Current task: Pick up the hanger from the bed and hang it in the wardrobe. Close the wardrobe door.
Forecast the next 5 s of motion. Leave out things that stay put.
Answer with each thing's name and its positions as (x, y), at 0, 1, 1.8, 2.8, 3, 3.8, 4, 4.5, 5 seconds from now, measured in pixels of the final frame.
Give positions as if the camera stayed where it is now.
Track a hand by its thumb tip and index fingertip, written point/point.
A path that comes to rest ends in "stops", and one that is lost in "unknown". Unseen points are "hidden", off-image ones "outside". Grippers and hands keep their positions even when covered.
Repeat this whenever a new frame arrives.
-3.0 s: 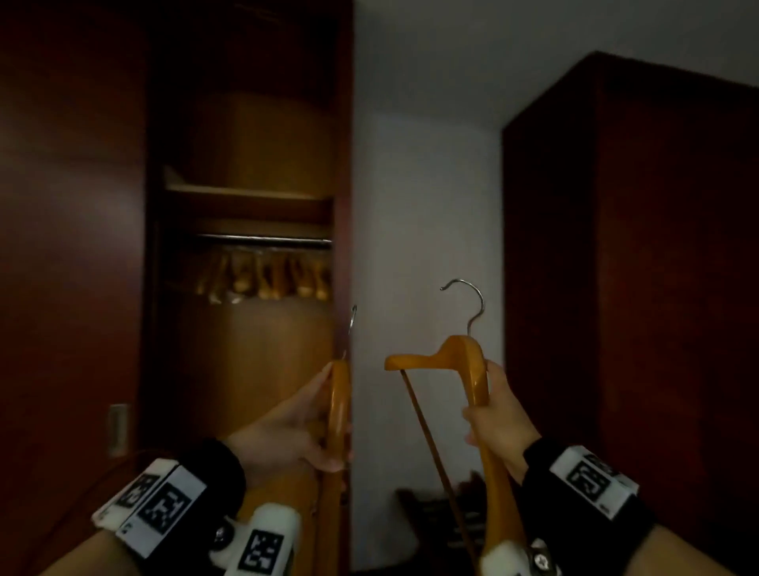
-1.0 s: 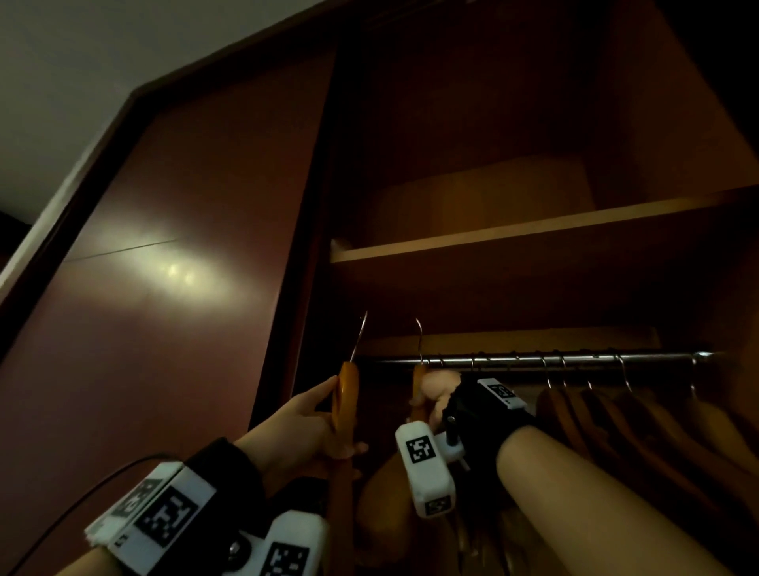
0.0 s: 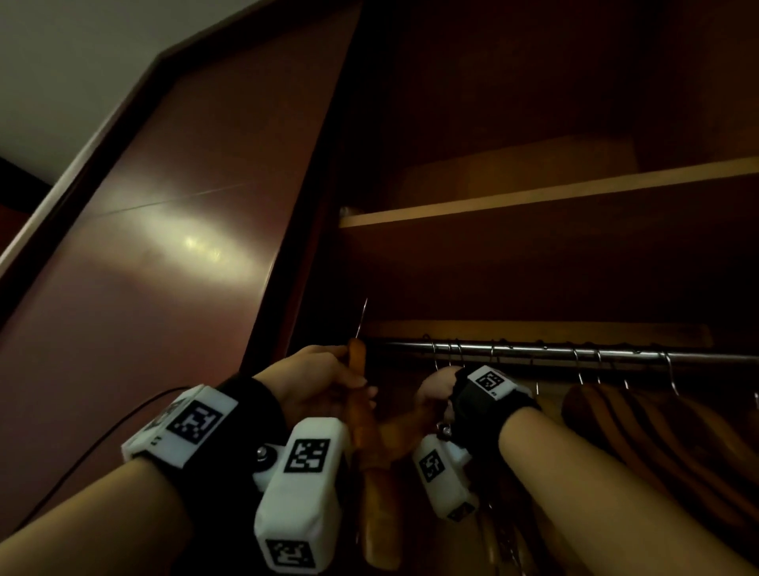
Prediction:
wooden hanger with metal clips: (361, 398) (423, 384) (397, 395) (267, 529) hidden hidden hidden hidden hidden
wooden hanger with crossbar: (417, 418) (487, 449) (459, 471) (373, 500) (373, 500) hidden hidden hidden hidden
dark red sliding wardrobe door: (178, 285) (178, 285) (178, 285) (178, 285) outside outside outside outside outside
left hand: (358, 387)/(371, 358) (417, 367)/(420, 368) (413, 424)/(407, 414) unknown
right hand: (420, 393)/(419, 389) (457, 411)/(460, 405) (458, 458)/(458, 424) unknown

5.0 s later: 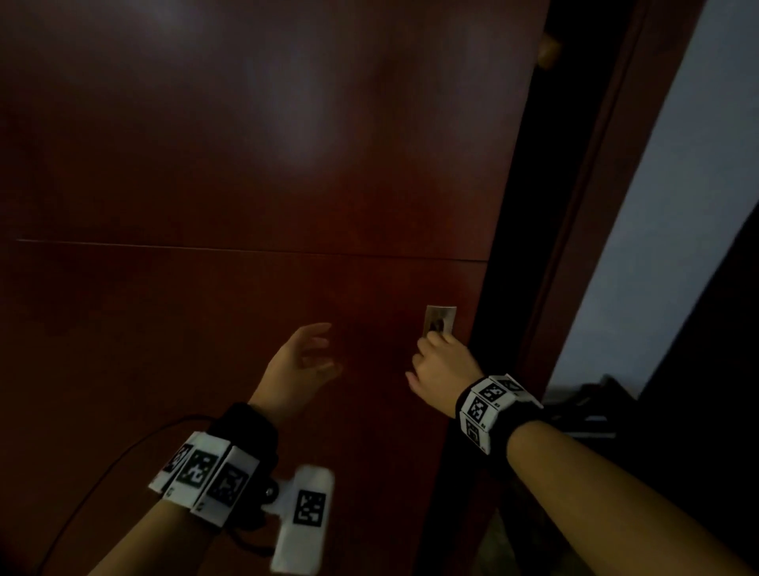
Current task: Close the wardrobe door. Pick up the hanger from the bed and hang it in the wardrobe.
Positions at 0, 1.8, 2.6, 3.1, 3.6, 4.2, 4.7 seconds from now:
dark red sliding wardrobe door: (267, 238) hidden (78, 119) (78, 119) (78, 119) (78, 119) hidden
left hand: (338, 362)/(330, 322) outside outside outside outside outside unknown
right hand: (414, 403)/(433, 392) outside outside/(8, 350) (45, 325)/(76, 354) (65, 360)/(80, 338) (45, 450)/(63, 428) unknown

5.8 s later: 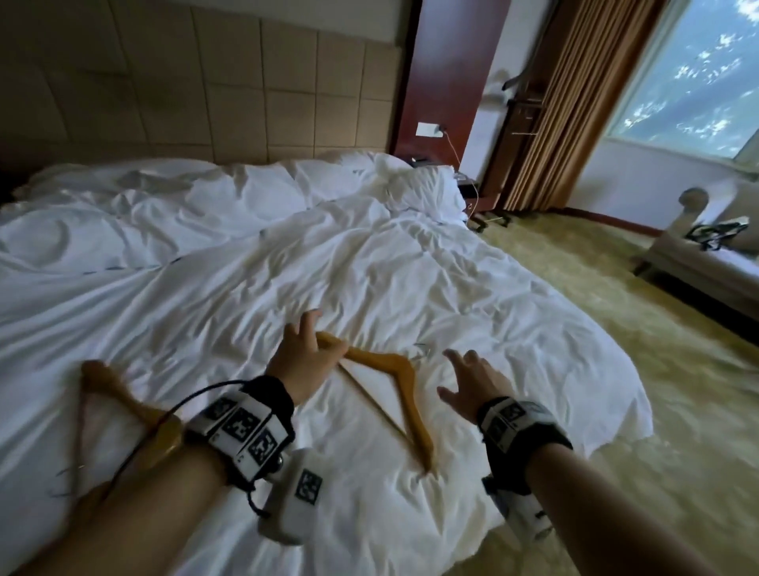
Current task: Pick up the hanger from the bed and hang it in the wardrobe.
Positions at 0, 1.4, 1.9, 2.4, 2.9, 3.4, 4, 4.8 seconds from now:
wooden hanger with crossbar: (397, 368) (315, 305) (289, 318) (267, 332) outside hidden hidden hidden
wooden hanger with crossbar: (95, 505) (95, 505) (118, 499) (98, 437) hidden hidden hidden hidden
left hand: (351, 336)/(327, 309) (202, 455)/(158, 436) (129, 519)/(75, 557) (111, 465)/(100, 463) unknown
right hand: (435, 381)/(442, 343) (327, 325)/(324, 292) (300, 337)/(308, 315) (275, 356)/(276, 324) (20, 287)/outside unknown

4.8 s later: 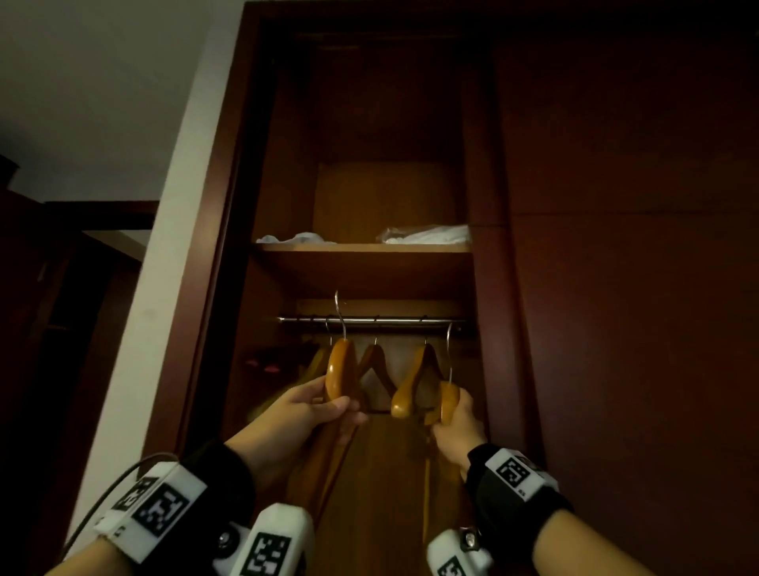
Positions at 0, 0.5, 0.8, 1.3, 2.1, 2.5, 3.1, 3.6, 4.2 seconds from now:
wooden hanger with crossbar: (448, 401) (449, 363) (444, 351) (455, 345) (489, 356) (485, 358) (476, 362) (467, 365) (467, 365)
wooden hanger with crossbar: (340, 371) (346, 344) (368, 336) (390, 334) (403, 343) (402, 347) (400, 350) (397, 357) (378, 378)
left hand: (347, 401)/(354, 384) (356, 356)/(361, 349) (375, 349)/(378, 344) (393, 345)/(395, 343) (410, 358)/(411, 355) (411, 359)/(412, 359) (403, 357)/(406, 361) (394, 361)/(395, 349) (544, 407)/(540, 374)
right hand: (434, 424)/(456, 382) (442, 376)/(462, 348) (442, 363)/(459, 342) (458, 344)/(472, 339) (487, 358)/(506, 352) (471, 349)/(485, 335) (441, 359)/(447, 345) (436, 372)/(441, 348) (569, 440)/(568, 392)

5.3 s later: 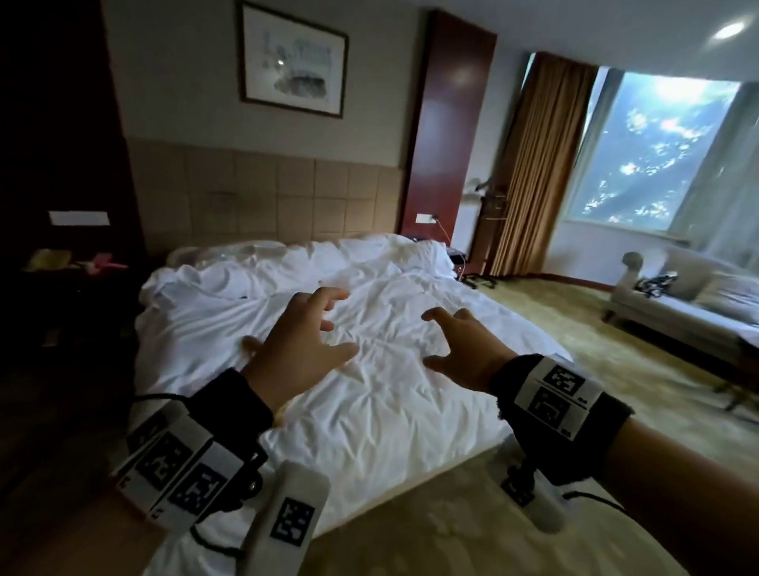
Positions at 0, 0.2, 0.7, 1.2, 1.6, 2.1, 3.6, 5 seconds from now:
wooden hanger with crossbar: (253, 347) (253, 347) (253, 347) (253, 347) (300, 353) (290, 339) hidden hidden
left hand: (358, 348)/(351, 296) (384, 314)/(377, 282) (344, 330)/(333, 316) (303, 368)/(297, 354) (296, 376)/(293, 358) (292, 362)/(273, 337) unknown
right hand: (421, 360)/(421, 315) (433, 333)/(433, 306) (384, 332)/(383, 320) (331, 365)/(326, 357) (329, 377)/(322, 370) (303, 366)/(302, 350) unknown

